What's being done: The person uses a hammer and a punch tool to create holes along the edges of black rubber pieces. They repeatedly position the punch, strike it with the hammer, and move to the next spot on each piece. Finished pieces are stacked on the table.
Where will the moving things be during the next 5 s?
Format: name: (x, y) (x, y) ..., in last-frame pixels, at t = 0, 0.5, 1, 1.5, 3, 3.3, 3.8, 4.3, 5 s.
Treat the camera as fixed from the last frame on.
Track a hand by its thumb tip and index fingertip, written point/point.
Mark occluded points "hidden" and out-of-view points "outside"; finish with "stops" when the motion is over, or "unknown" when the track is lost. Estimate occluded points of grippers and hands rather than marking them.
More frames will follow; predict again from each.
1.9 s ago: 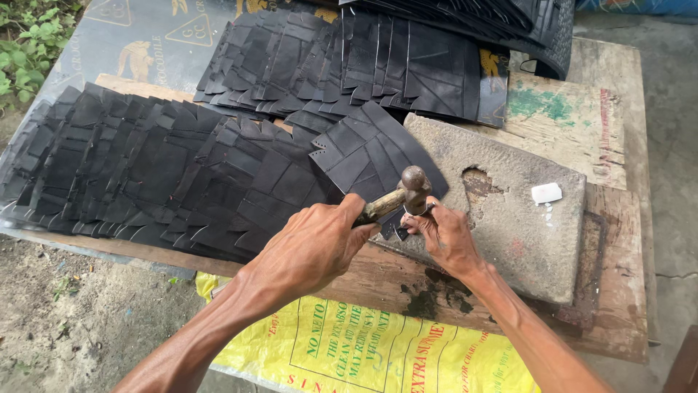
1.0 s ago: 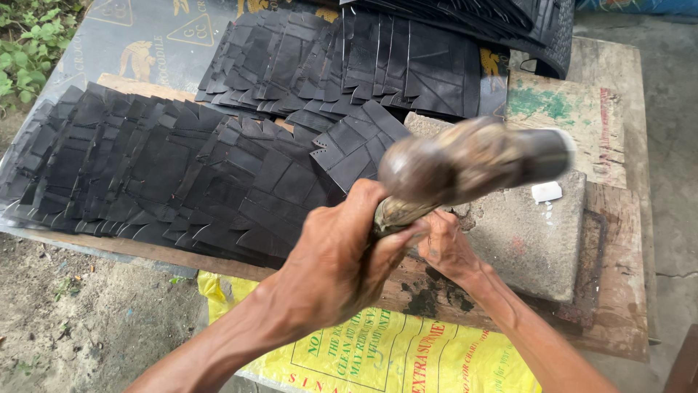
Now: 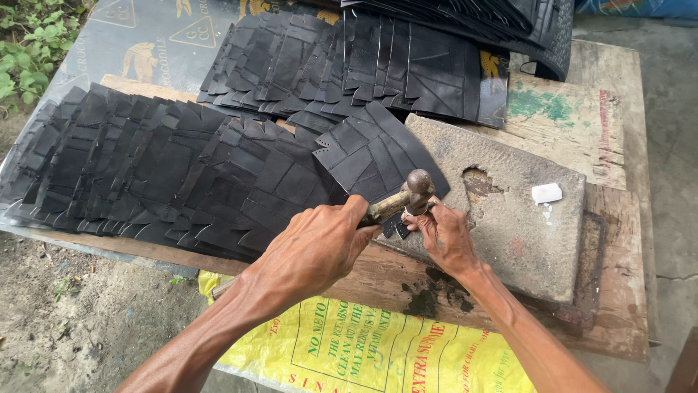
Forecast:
ball-peen hammer with wooden handle: (369, 216) (405, 208) (318, 236) (290, 271) hidden hidden (295, 272) stops
thin metal hole punch: (421, 213) (430, 205) (439, 196) hidden (560, 168) (570, 169) (573, 236) (584, 209) (453, 136)
black patchwork rubber piece: (377, 162) (377, 162) (377, 162) (395, 158) (508, 151) (521, 142) (589, 136) stops
black patchwork rubber piece: (278, 193) (278, 193) (278, 193) (278, 193) (309, 218) (353, 230) (414, 186) (420, 187) (414, 202)
worn gray punching slab: (491, 209) (491, 209) (491, 209) (491, 209) (491, 209) (491, 209) (480, 200) (467, 214) (472, 226)
left hand: (377, 230)/(348, 229) (425, 230)/(405, 211) (329, 244)/(313, 246) (301, 278)/(300, 257) (263, 222)/(252, 190) (301, 212)/(303, 196) (377, 167)/(366, 164) (387, 166)/(383, 151) (382, 188)/(374, 180)
right hand: (415, 210)/(408, 208) (415, 221)/(410, 217) (432, 189)/(428, 197) (406, 205)/(442, 169) (546, 155)/(552, 156) (554, 165)/(555, 168) (560, 233)/(567, 229) (570, 205)/(571, 190) (449, 140)/(449, 141)

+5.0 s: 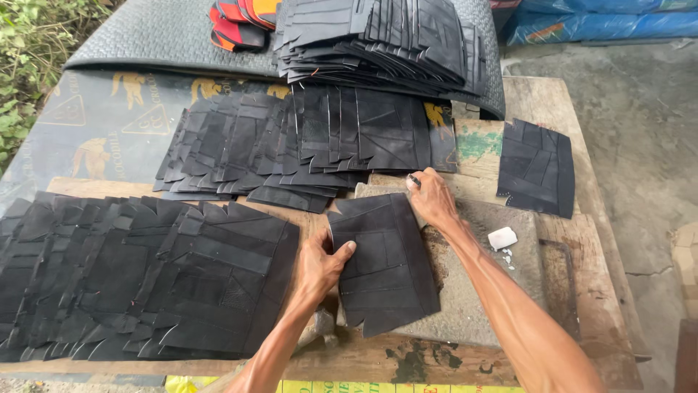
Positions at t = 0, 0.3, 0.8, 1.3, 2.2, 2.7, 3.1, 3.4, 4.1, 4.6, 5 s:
ball-peen hammer with wooden handle: (290, 344) (290, 344) (290, 344) (290, 344) (290, 344) (270, 354) (271, 357) (264, 366) (282, 321) (299, 321) (327, 320)
thin metal hole punch: (414, 181) (408, 192) (489, 277) (435, 308) (403, 301) (402, 302) (431, 322) (423, 302) (388, 288) (386, 291) (383, 294)
black patchwork rubber piece: (383, 262) (386, 273) (373, 279) (368, 299) (345, 310) stops
worn gray punching slab: (447, 267) (445, 275) (445, 287) stops
left hand: (352, 246)/(344, 239) (353, 253)/(345, 247) (343, 248)/(329, 242) (346, 269)/(324, 263) (334, 266)/(317, 267) (305, 343)/(289, 331) (302, 351)/(293, 332) (297, 354)/(290, 337) (309, 321)/(288, 338) (327, 325)/(306, 331) (347, 336)/(326, 337)
right hand: (411, 186)/(411, 185) (406, 195)/(404, 189) (485, 270)/(474, 272) (418, 315)/(420, 307) (392, 306)/(389, 303) (399, 301)/(392, 305) (423, 318)/(424, 313) (418, 301)/(420, 295) (382, 292)/(382, 292) (383, 292)/(380, 294) (374, 299)/(373, 296)

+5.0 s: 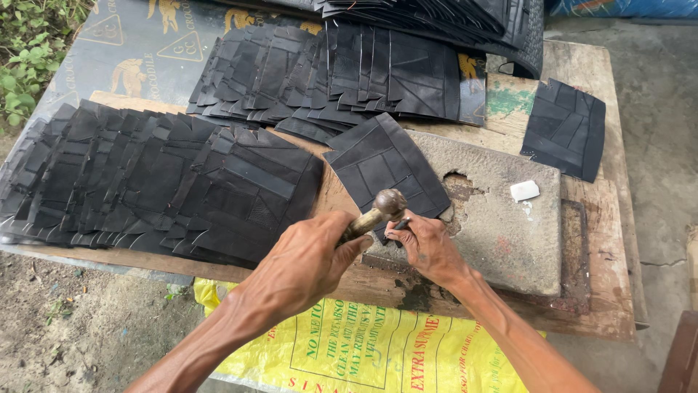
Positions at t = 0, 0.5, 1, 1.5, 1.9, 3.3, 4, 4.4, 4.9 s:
ball-peen hammer with wooden handle: (347, 233) (355, 231) (352, 233) (377, 210) (384, 197) (348, 217) (376, 213) (348, 237) (350, 221)
left hand: (366, 243)/(345, 246) (373, 242)/(352, 238) (372, 245)/(351, 241) (393, 223)/(374, 208) (399, 219)/(386, 199) (365, 226)/(340, 228) (402, 223)/(383, 211) (380, 230)/(362, 235) (367, 228)/(348, 224)
right hand: (389, 230)/(388, 228) (393, 226)/(392, 225) (393, 231)/(392, 224) (391, 231)/(388, 225) (395, 234)/(391, 224) (395, 222)/(394, 221) (395, 227)/(395, 226) (392, 230)/(393, 230) (397, 218)/(398, 221)

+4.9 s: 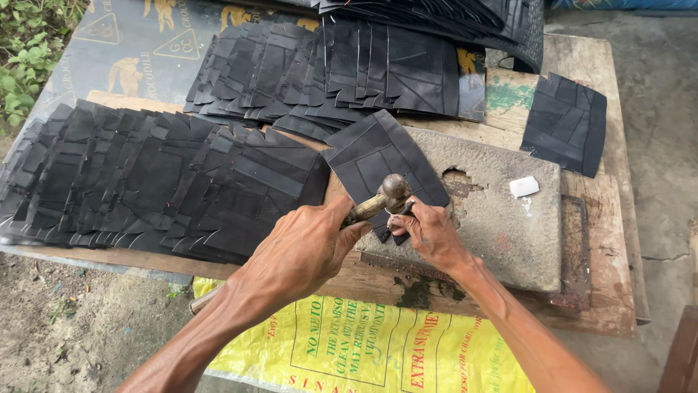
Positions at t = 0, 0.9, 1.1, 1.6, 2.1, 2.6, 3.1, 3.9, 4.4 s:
ball-peen hammer with wooden handle: (347, 221) (362, 210) (387, 202) (350, 217) (349, 218) (352, 216) (362, 217) (352, 224) (346, 221)
left hand: (365, 227)/(346, 223) (384, 221)/(350, 221) (402, 221)/(388, 199) (363, 225)/(358, 207) (364, 228)/(344, 228) (367, 226)/(349, 226) (378, 228)/(350, 233) (363, 237)/(342, 236) (362, 232)/(336, 233)

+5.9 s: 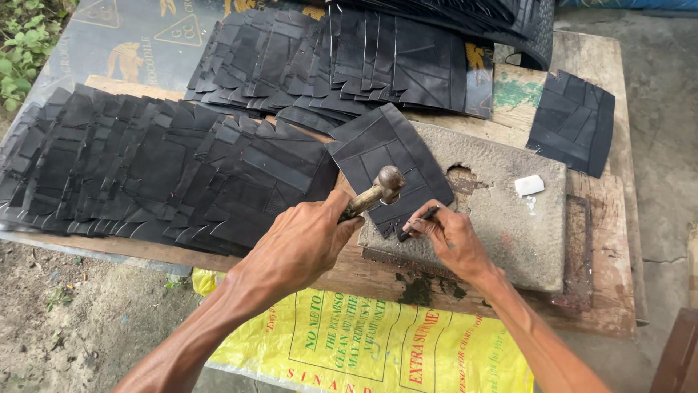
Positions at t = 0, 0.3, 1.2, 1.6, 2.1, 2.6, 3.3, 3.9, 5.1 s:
ball-peen hammer with wooden handle: (344, 213) (343, 213) (351, 215) (372, 216) (404, 214) (374, 221) (369, 221) (390, 204) (388, 205)
left hand: (357, 222)/(340, 214) (355, 224)/(340, 214) (365, 227)/(343, 225) (387, 229)/(361, 225) (423, 230)/(406, 211) (383, 236)/(361, 233) (380, 233)/(355, 233) (408, 221)/(397, 199) (399, 226)/(388, 213)
right hand: (415, 225)/(413, 226) (412, 224)/(410, 225) (408, 226)/(406, 227) (406, 227)/(407, 229) (415, 235)/(412, 224) (415, 217)/(411, 218) (414, 218)/(405, 217) (410, 221)/(402, 215) (412, 219)/(412, 221)

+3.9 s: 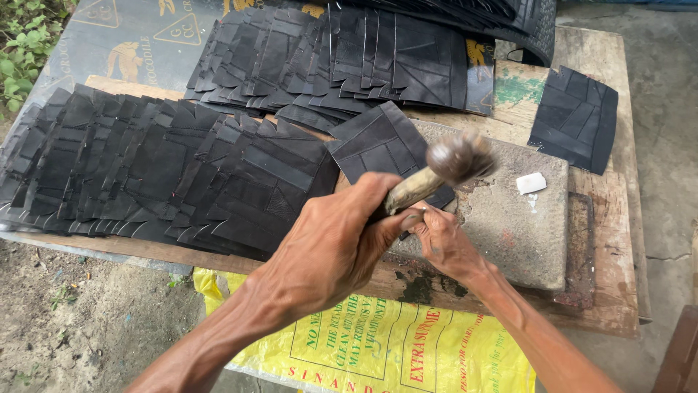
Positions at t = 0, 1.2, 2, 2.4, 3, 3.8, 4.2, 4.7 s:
ball-peen hammer with wooden handle: (387, 204) (386, 206) (312, 158) (330, 138) (301, 181) (282, 204) (277, 209) (265, 202)
thin metal hole punch: hidden hidden (470, 198) (454, 190) (469, 206) (457, 230) (450, 212) (450, 208)
black patchwork rubber piece: (384, 155) (384, 155) (384, 155) (395, 156) (414, 183) (371, 172) (360, 167) (368, 153)
left hand: (405, 221)/(394, 199) (396, 227)/(386, 213) (324, 167)/(308, 163) (340, 144)/(327, 138) (317, 170)/(309, 165) (306, 189)/(289, 179) (298, 191)/(280, 182) (285, 188)/(267, 178)
right hand: (409, 220)/(402, 215) (411, 219)/(412, 220) (463, 202)/(456, 199) (419, 213)/(452, 188) (474, 185)/(460, 187) (442, 234)/(440, 232) (436, 210)/(431, 204) (440, 211)/(436, 209)

